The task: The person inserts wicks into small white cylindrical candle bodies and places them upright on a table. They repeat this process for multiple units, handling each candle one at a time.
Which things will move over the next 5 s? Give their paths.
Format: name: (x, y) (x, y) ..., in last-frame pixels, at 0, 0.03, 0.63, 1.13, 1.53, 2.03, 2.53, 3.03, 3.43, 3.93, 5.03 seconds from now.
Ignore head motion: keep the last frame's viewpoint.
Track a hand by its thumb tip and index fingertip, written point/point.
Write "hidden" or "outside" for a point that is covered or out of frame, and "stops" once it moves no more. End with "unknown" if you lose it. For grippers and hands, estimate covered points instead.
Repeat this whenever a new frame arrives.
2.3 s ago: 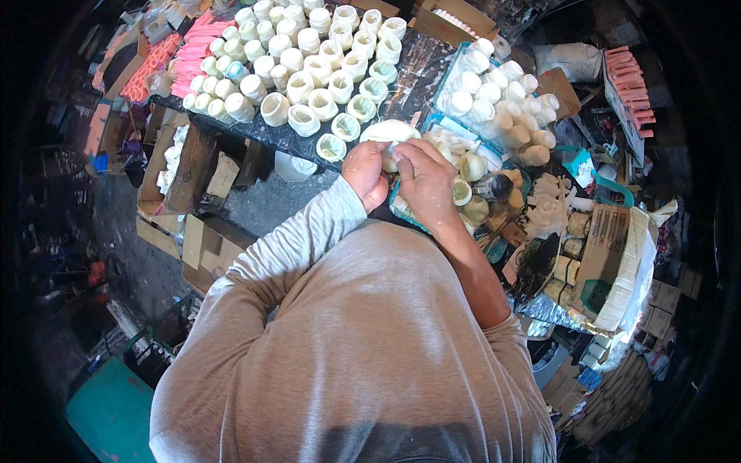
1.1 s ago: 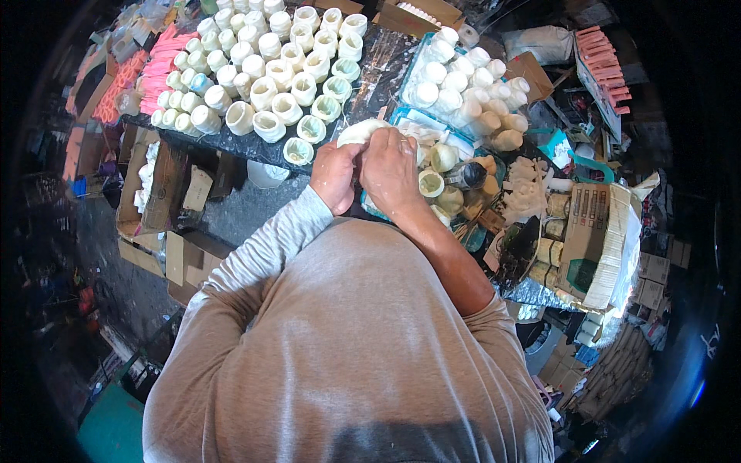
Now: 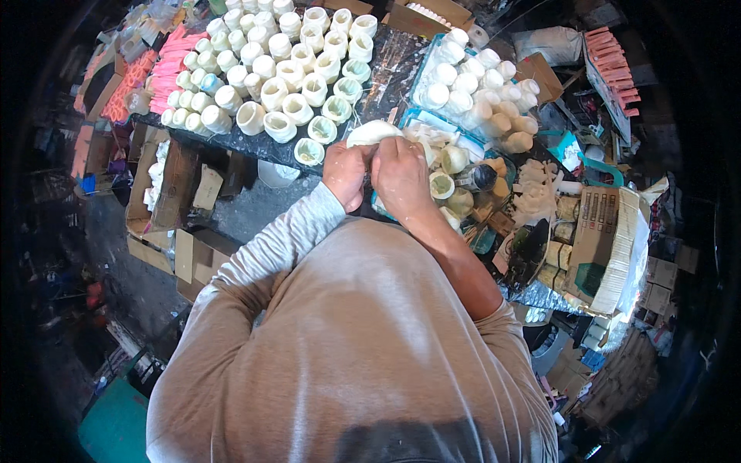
white flexible candle mold: (373, 134) (374, 134) (377, 131) (378, 128) (401, 143) (388, 122) (390, 157) (393, 180) (395, 187) (402, 186) (402, 178)
thin white wick string: hidden hidden hidden hidden (376, 104) (374, 66) (482, 116) (480, 128) (481, 135) hidden (503, 140)
left hand: (372, 143)/(381, 133) (373, 143)/(381, 133) (377, 137)/(385, 131) (378, 135)/(386, 129) (388, 147)/(400, 130) (392, 140)/(381, 111) (383, 173)/(385, 125) (387, 200)/(393, 152) (389, 210)/(400, 162) (402, 204)/(402, 171) (403, 199)/(402, 154)
right hand: (377, 153)/(382, 150) (377, 151)/(382, 147) (385, 153)/(389, 145) (384, 149)/(388, 145) (387, 150)/(399, 129) (419, 176)/(422, 164) (422, 168)/(415, 151) (425, 192)/(424, 180) (424, 198)/(421, 187) (419, 207)/(419, 184) (417, 206)/(420, 186)

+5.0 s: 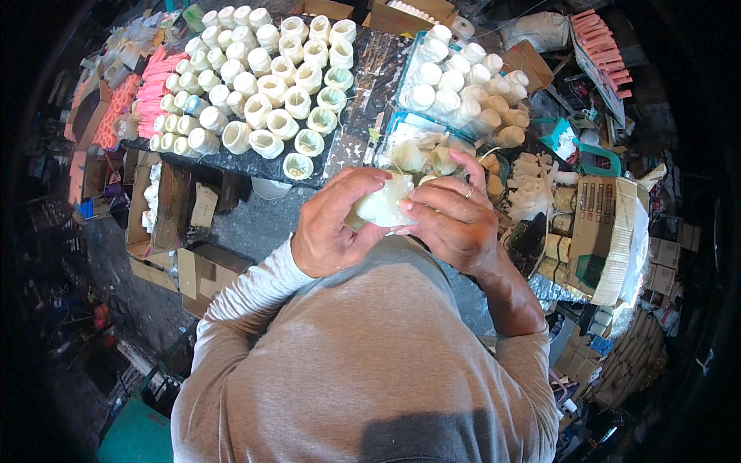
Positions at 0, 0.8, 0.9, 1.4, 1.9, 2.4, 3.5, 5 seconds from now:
white flexible candle mold: (384, 203) (372, 203) (382, 189) (375, 181) (383, 178) (390, 186) (388, 196) (393, 192)
left hand: (388, 222)/(382, 180) (380, 204)/(381, 163) (380, 210)/(385, 159) (364, 178)/(366, 158) (365, 174)/(371, 155) (376, 178)/(383, 165) (377, 194)/(387, 184) (372, 190)/(377, 176)
right hand: (403, 228)/(403, 210) (378, 199)/(374, 181) (390, 183)/(384, 168) (380, 186)/(377, 164) (388, 179)/(383, 163) (404, 180)/(381, 165) (395, 182)/(375, 178) (392, 187)/(379, 182)

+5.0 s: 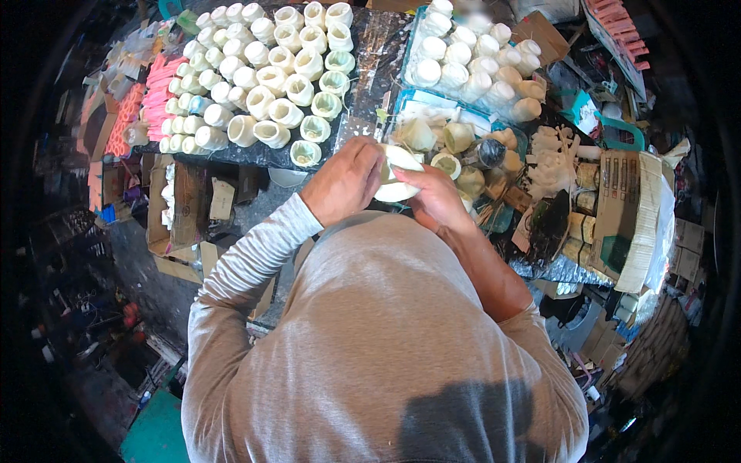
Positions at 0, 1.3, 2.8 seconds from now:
white flexible candle mold: (397, 174) (375, 177) (199, 312)
left hand: (374, 172)/(378, 157) (368, 184)/(369, 155) (209, 312)/(188, 309)
right hand: (395, 168)/(383, 164) (393, 165)/(380, 164) (198, 302)/(192, 305)

